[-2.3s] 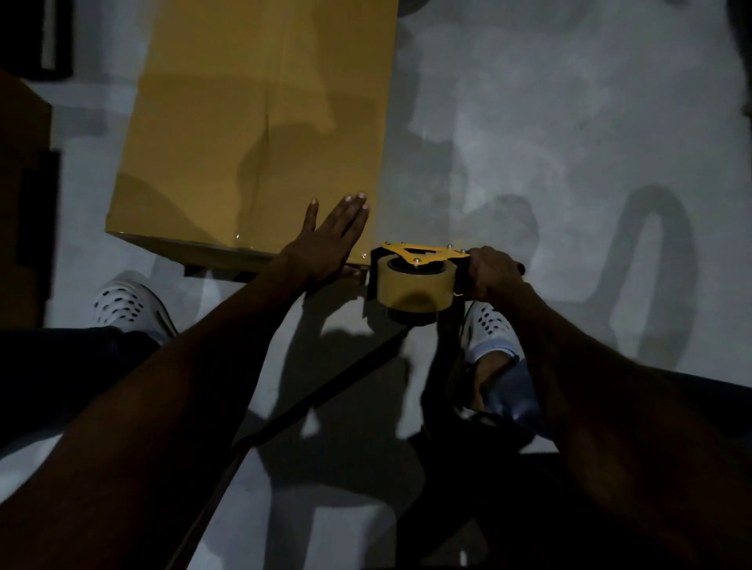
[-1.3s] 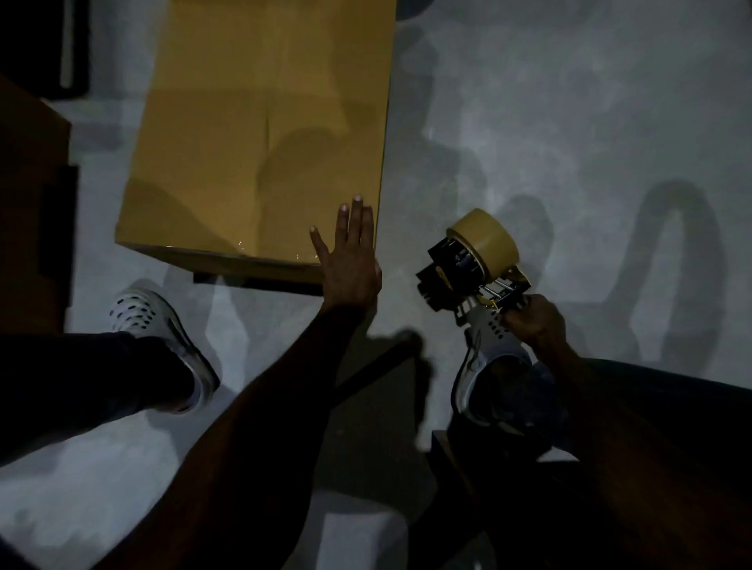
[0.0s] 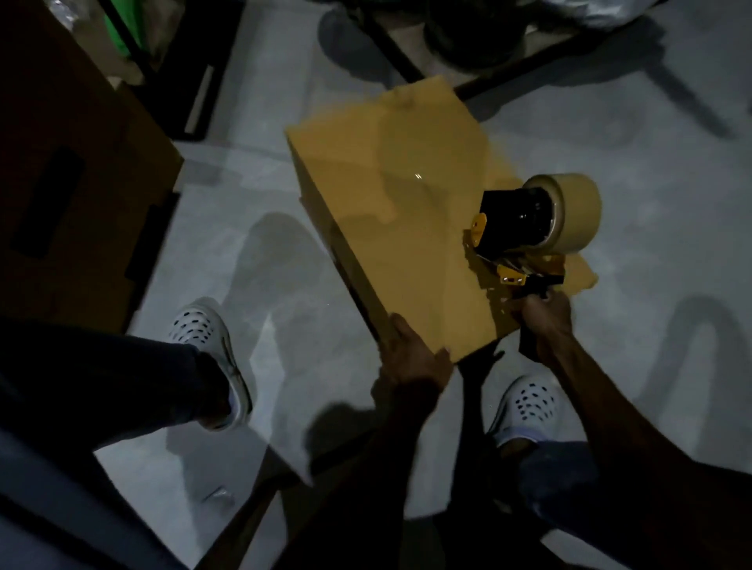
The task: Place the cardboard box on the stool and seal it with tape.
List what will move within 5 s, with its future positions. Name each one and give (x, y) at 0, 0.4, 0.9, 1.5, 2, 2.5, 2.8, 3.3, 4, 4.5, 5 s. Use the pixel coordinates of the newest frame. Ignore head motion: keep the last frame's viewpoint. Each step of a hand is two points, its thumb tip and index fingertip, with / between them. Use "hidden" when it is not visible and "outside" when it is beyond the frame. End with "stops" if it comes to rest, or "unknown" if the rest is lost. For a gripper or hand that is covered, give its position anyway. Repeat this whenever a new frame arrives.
taped brown cardboard box: (425, 217) (443, 230) (456, 214) (445, 231) (490, 230) (489, 229) (469, 205) (463, 212) (452, 223) stops
yellow and black tape dispenser: (531, 233) (541, 254) (462, 229) (472, 241) (528, 233) (502, 260) (512, 225) (516, 210) (553, 194) (536, 214) (549, 222)
left hand: (447, 344)/(389, 315) (415, 282)/(388, 262) (371, 189)/(341, 134) (340, 215)/(300, 165) (414, 312)/(386, 309) (376, 233)/(361, 172) (373, 222)/(344, 172) (382, 271)/(338, 232) (370, 284)/(352, 279) (422, 232)/(432, 222) (442, 231)/(468, 224)
right hand: (515, 305)/(522, 291) (493, 320)/(516, 306) (412, 289)/(420, 277) (421, 299)/(430, 284) (468, 286)/(482, 272) (451, 316)/(478, 306) (463, 287)/(477, 272) (504, 274)/(512, 257) (538, 274)/(543, 271) (503, 300)/(507, 303) (507, 308)/(514, 305)

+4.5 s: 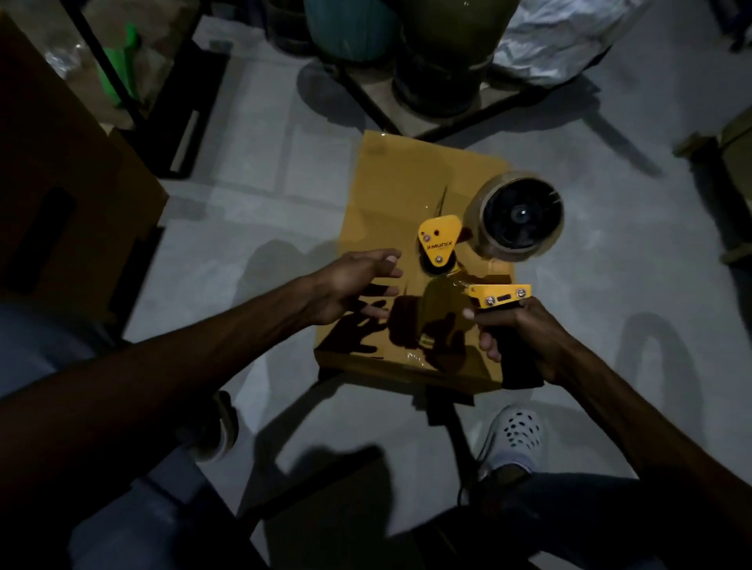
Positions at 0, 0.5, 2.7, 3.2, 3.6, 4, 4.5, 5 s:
yellow and black tape dispenser: (488, 247) (498, 253) (459, 325) (436, 359) (429, 352) (421, 357) (423, 361) (426, 362)
left hand: (394, 262)/(403, 254) (411, 261)/(433, 255) (334, 338)/(321, 338) (305, 338)/(297, 341) (307, 336)/(301, 336) (309, 341)/(303, 342) (310, 319)/(306, 321) (324, 341)/(317, 357)
right hand: (465, 319)/(468, 322) (468, 326)/(474, 324) (473, 353)/(476, 348) (463, 390)/(496, 392) (458, 389)/(486, 387) (458, 387)/(480, 386) (464, 390)/(478, 388) (460, 394)/(473, 388)

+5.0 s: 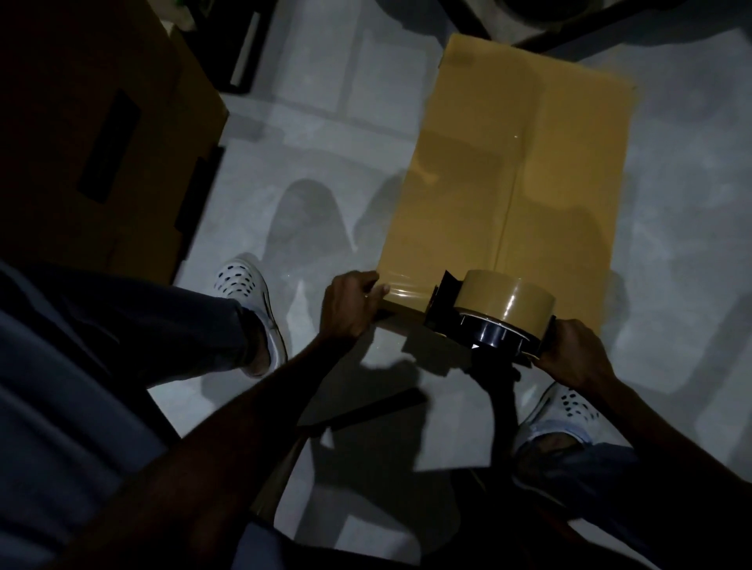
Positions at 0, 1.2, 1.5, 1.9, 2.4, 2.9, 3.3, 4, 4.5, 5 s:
taped brown cardboard box: (511, 188) (490, 173) (492, 175) (489, 173) (473, 185) stops
yellow and black tape dispenser: (493, 317) (446, 271) (453, 276) (520, 313) (518, 315) (482, 313) (557, 348) (535, 340) (542, 351) (550, 357)
left hand: (385, 281)/(375, 297) (341, 247)/(361, 217) (343, 246)/(362, 216) (354, 253)/(364, 219) (425, 286)/(427, 236) (402, 268)/(413, 223) (401, 269)/(411, 225) (442, 287)/(457, 248) (431, 278)/(448, 239) (459, 296)/(458, 234)
right hand: (528, 357)/(547, 353) (476, 322)/(484, 322) (498, 324)/(501, 323) (550, 361)/(575, 360) (547, 361)/(559, 360) (521, 361)/(546, 359) (611, 405)/(623, 402) (580, 391)/(582, 387) (581, 402)/(588, 403) (585, 403)/(592, 403)

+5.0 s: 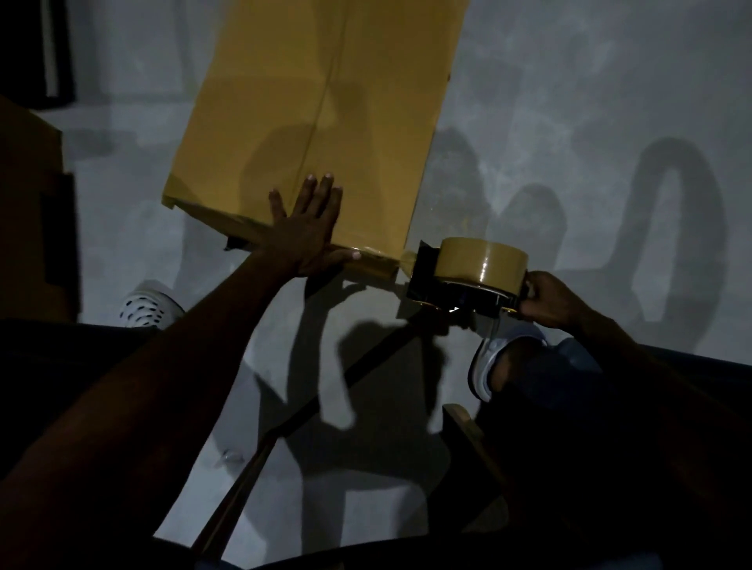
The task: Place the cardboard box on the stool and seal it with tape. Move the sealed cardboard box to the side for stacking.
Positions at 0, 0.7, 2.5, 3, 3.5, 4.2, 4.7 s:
taped brown cardboard box: (317, 112) (317, 112) (317, 112) (317, 112) (317, 112) (317, 112) (315, 94)
yellow and black tape dispenser: (472, 277) (449, 271) outside outside outside hidden hidden
left hand: (359, 250)/(338, 185) (386, 260)/(381, 191) outside outside outside (521, 160)/(525, 96) (244, 180)/(203, 188)
right hand: (515, 309)/(518, 307) (486, 286)/(494, 273) outside outside outside (582, 135)/(589, 116) (377, 206)/(422, 197)

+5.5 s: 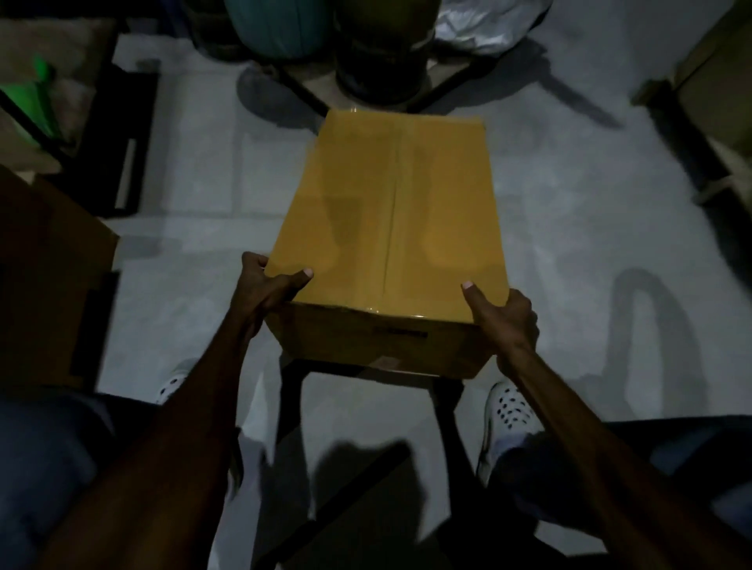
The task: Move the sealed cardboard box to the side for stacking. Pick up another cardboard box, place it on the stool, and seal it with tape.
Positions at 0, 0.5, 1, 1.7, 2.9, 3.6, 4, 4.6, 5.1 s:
taped brown cardboard box: (394, 235) (547, 207) (693, 194) (703, 234) (660, 235) stops
left hand: (309, 269)/(272, 264) (472, 241)/(437, 234) (652, 229)/(619, 209) (678, 333)/(690, 290) (364, 85)/(272, 10) unknown
right hand: (468, 279)/(487, 291) (718, 239)/(730, 268) outside (694, 291)/(721, 287) (338, 21)/(372, 63) unknown

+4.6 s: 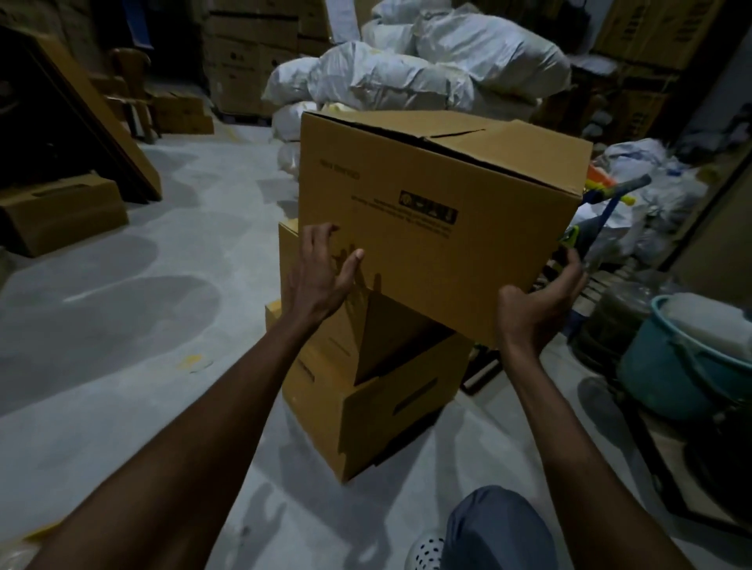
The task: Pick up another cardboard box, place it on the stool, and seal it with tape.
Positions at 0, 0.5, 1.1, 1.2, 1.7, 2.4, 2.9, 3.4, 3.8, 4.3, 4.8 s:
brown cardboard box with loose flaps: (441, 217) (480, 221) (513, 244) (537, 249) (751, 265) outside outside outside outside outside outside
left hand: (361, 250)/(336, 225) (390, 191)/(339, 185) (420, 139)/(416, 172) (430, 146)/(426, 185) (627, 211)/(583, 217) (670, 500)/(668, 495) outside outside outside outside/(602, 556) (601, 545)/(582, 491)
right hand: (515, 285)/(559, 250) (627, 242)/(595, 243) (674, 243)/(660, 248) (720, 254)/(707, 255) outside outside outside outside outside outside outside

